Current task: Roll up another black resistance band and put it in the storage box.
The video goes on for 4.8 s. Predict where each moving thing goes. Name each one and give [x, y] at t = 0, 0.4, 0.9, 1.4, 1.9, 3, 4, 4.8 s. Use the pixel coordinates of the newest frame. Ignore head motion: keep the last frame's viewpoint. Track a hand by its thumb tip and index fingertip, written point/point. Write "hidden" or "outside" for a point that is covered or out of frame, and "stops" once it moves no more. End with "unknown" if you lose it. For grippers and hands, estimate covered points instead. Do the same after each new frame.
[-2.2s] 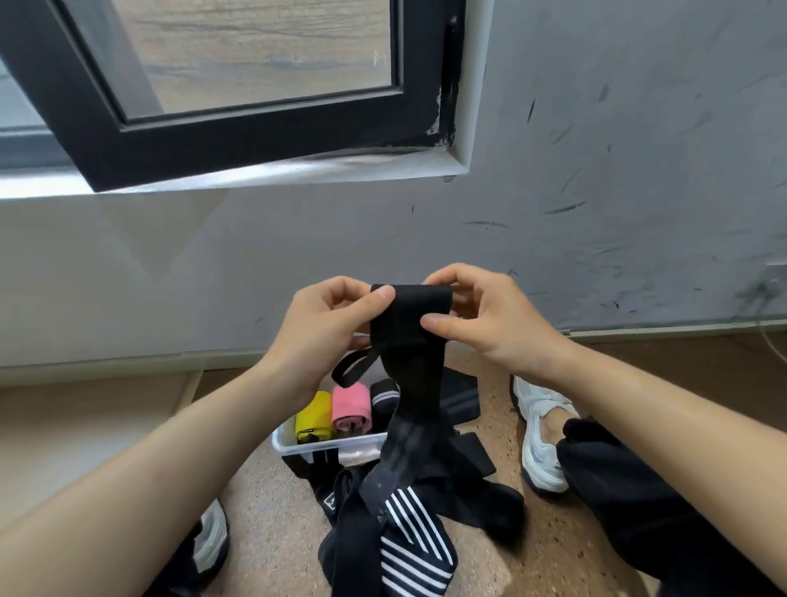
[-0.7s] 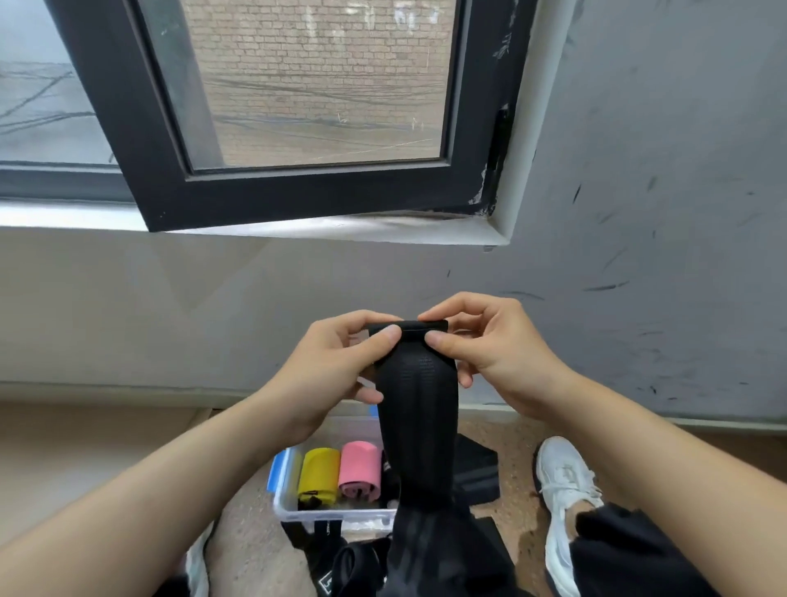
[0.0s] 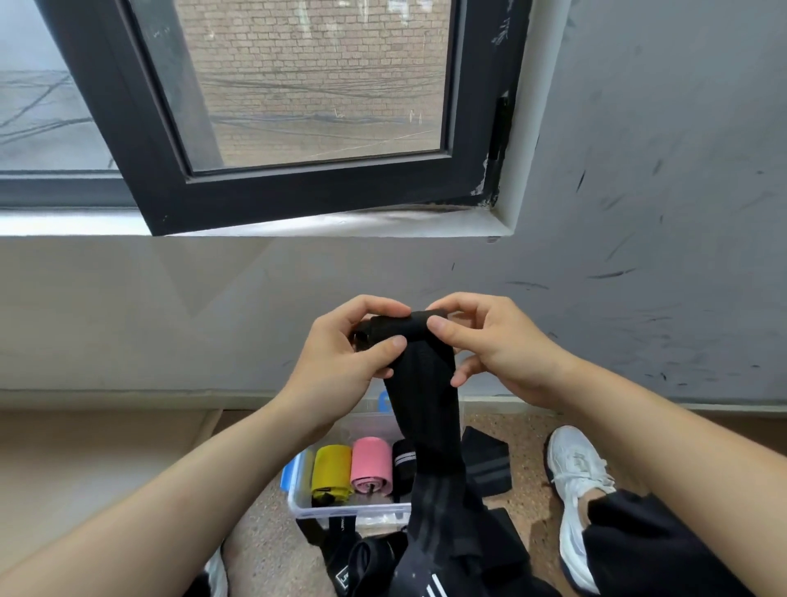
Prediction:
left hand: [402, 342]/[405, 315] [401, 319]/[408, 333] [402, 354]/[402, 329] [407, 326]/[414, 336] [402, 359]/[404, 332] [406, 354]/[403, 325] [403, 336]/[399, 321] [402, 308]/[410, 332]
right hand: [430, 325]/[422, 324] [432, 334]/[428, 323] [426, 327]/[415, 333] [432, 335]/[423, 323] [425, 331]/[417, 325] [427, 324]/[415, 328] [432, 346]/[417, 306] [436, 332]/[424, 302]

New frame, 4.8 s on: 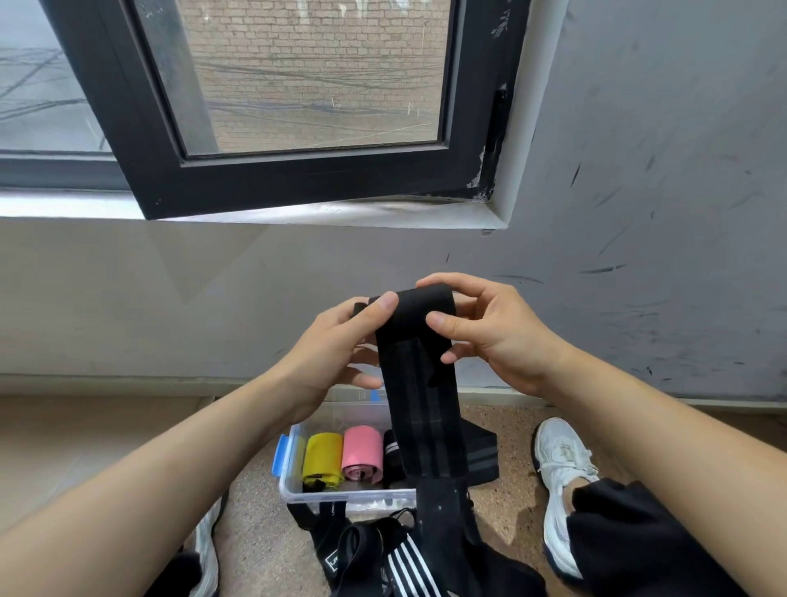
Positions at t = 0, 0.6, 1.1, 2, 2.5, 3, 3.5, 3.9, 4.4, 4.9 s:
black elastic band with yellow logo: [416, 338] [410, 340] [411, 334] [407, 330] [404, 328] [398, 333] [405, 331] [400, 338] [400, 328] [407, 339]
left hand: [396, 295]/[403, 320] [402, 331]/[399, 301] [400, 317]/[398, 315] [400, 334]/[392, 292] [393, 316]/[394, 313] [397, 343]/[392, 297] [401, 353]/[392, 299] [397, 343]/[386, 311] [403, 346]/[387, 294] [395, 318]/[398, 316]
right hand: [430, 320]/[418, 290] [429, 298]/[408, 317] [427, 318]/[416, 303] [427, 310]/[410, 303] [423, 331]/[415, 293] [421, 321]/[411, 297] [433, 333]/[425, 296] [426, 350]/[420, 298] [424, 319]/[411, 298] [420, 353]/[410, 299]

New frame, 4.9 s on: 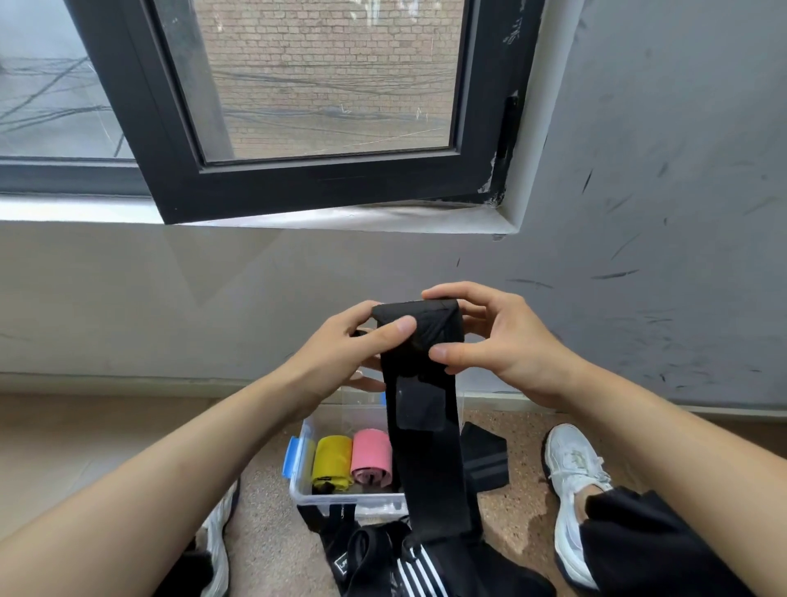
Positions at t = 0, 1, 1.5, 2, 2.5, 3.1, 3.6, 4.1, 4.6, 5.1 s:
black elastic band with yellow logo: [421, 342] [417, 333] [418, 335] [429, 318] [433, 318] [435, 322] [435, 326] [424, 322] [427, 332] [419, 327]
left hand: [410, 321]/[412, 320] [416, 328]/[413, 310] [418, 310]/[418, 313] [430, 323]/[415, 286] [423, 302]/[427, 300] [437, 337]/[423, 287] [434, 324]/[413, 276] [421, 324]/[402, 277] [423, 340]/[407, 283] [405, 315]/[404, 305]
right hand: [434, 356]/[424, 302] [441, 321]/[429, 290] [440, 353]/[429, 294] [452, 295]/[429, 298] [448, 315]/[440, 286] [457, 291]/[434, 297] [451, 312]/[443, 292] [447, 309]/[430, 288] [443, 315]/[441, 296] [433, 342]/[434, 289]

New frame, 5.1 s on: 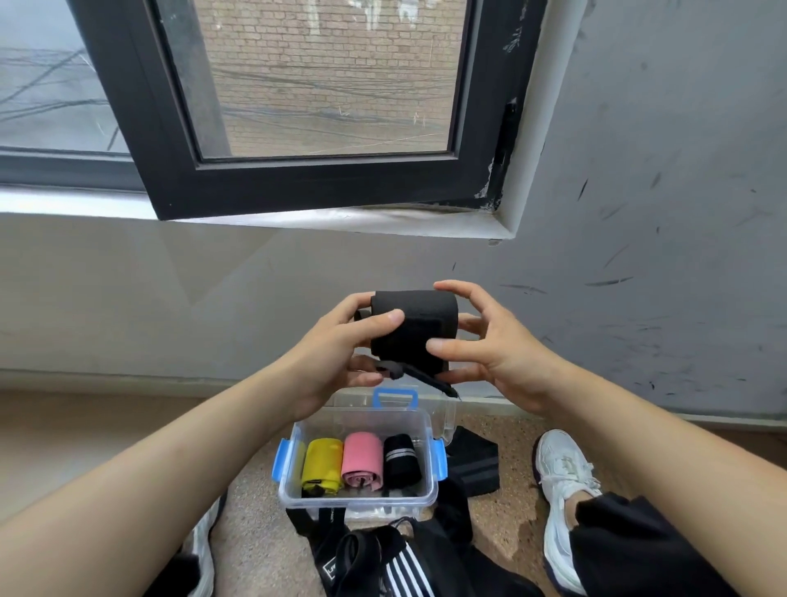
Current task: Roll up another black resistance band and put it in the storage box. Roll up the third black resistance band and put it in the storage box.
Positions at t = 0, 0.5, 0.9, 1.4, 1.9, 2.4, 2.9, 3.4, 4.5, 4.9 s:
black elastic band with yellow logo: [414, 330] [421, 336] [411, 370] [366, 420] [344, 467] [332, 482] [330, 487] [335, 493] [329, 489] [333, 486]
black band with white label: [338, 556] [338, 556] [338, 556] [338, 556] [338, 556] [338, 556] [338, 556] [338, 556] [338, 556] [346, 583]
left hand: [402, 317]/[400, 308] [407, 362]/[395, 287] [398, 382]/[400, 349] [355, 443]/[351, 405] [316, 489]/[297, 454] [315, 499]/[289, 454] [315, 496]/[290, 455] [315, 498]/[289, 455] [315, 498]/[289, 456] [347, 539]/[338, 523]
right hand: [429, 345]/[431, 292] [433, 335]/[427, 315] [432, 394]/[428, 332] [376, 445]/[366, 401] [351, 482]/[339, 445] [349, 480]/[331, 463] [342, 485]/[313, 463] [345, 486]/[323, 480] [351, 484]/[335, 469] [391, 512]/[392, 513]

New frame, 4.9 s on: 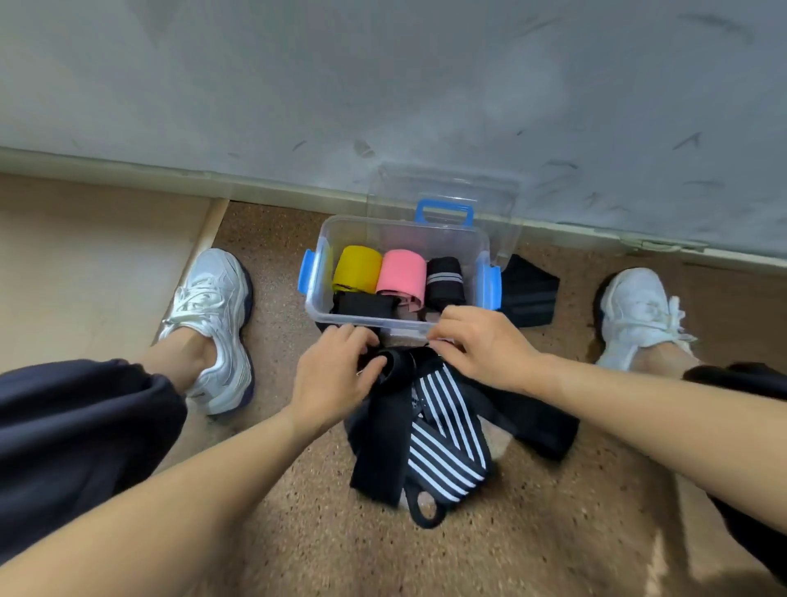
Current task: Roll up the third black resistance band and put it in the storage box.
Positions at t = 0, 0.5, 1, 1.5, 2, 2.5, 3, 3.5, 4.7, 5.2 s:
black wrap with white stripes: [445, 437] [430, 467] [443, 490] [442, 504] [473, 510] stops
black elastic band with yellow logo: [523, 412] [523, 412] [523, 412] [523, 412] [523, 412] [482, 378] [500, 383] [465, 411] [476, 371] [509, 358]
black band with white label: [381, 400] [370, 398] [345, 407] [345, 386] [348, 384] [345, 382] [338, 384] [339, 390] [332, 405] [332, 405]
black strap with white K logo: hidden [423, 534] [423, 534] [386, 492] [382, 474] stops
left hand: [382, 358]/[372, 342] [357, 391]/[355, 393] [299, 415]/[291, 423] [372, 417]/[358, 414] [368, 423]/[363, 424] [358, 406]/[351, 409] [414, 425]/[410, 376] [346, 375]/[332, 375] [425, 384]/[412, 385] [522, 425]/[513, 400]
right hand: [435, 339]/[434, 339] [442, 426]/[441, 382] [487, 449]/[456, 416] [403, 423]/[396, 400] [400, 418]/[400, 418] [479, 389]/[489, 352] [439, 410]/[422, 402] [505, 436]/[501, 431] [497, 357]/[491, 356] [533, 347]/[532, 345]

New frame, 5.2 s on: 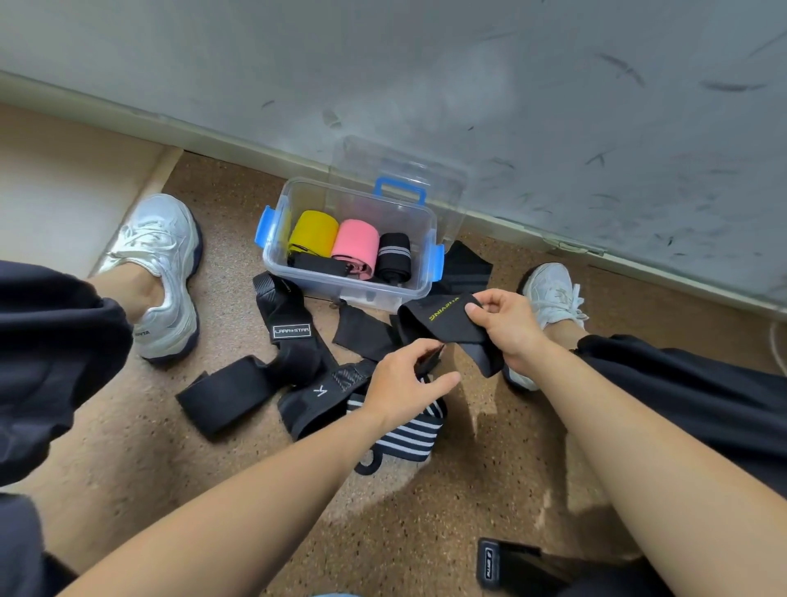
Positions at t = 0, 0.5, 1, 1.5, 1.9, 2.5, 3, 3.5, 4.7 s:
black elastic band with yellow logo: [445, 316] [445, 314] [433, 321] [456, 317] [478, 296] [504, 254] [570, 276] [523, 264] [510, 260]
black band with white label: [285, 348] [276, 340] [262, 355] [293, 307] [340, 278] [389, 222] [445, 175] [496, 213] [453, 257]
left hand: [451, 369]/[445, 352] [332, 351]/[319, 336] [286, 328]/[289, 320] [297, 288]/[313, 288] [358, 263]/[366, 259] [385, 203]/[403, 198] [449, 150]/[467, 149] [430, 160]/[421, 180] [473, 196]/[469, 185]
right hand: [466, 309]/[465, 306] [461, 318]/[462, 295] [437, 308]/[436, 306] [481, 305]/[461, 269] [503, 276]/[491, 251] [536, 187]/[541, 168] [542, 182]/[537, 187] [543, 188]/[527, 168] [535, 171]/[531, 149]

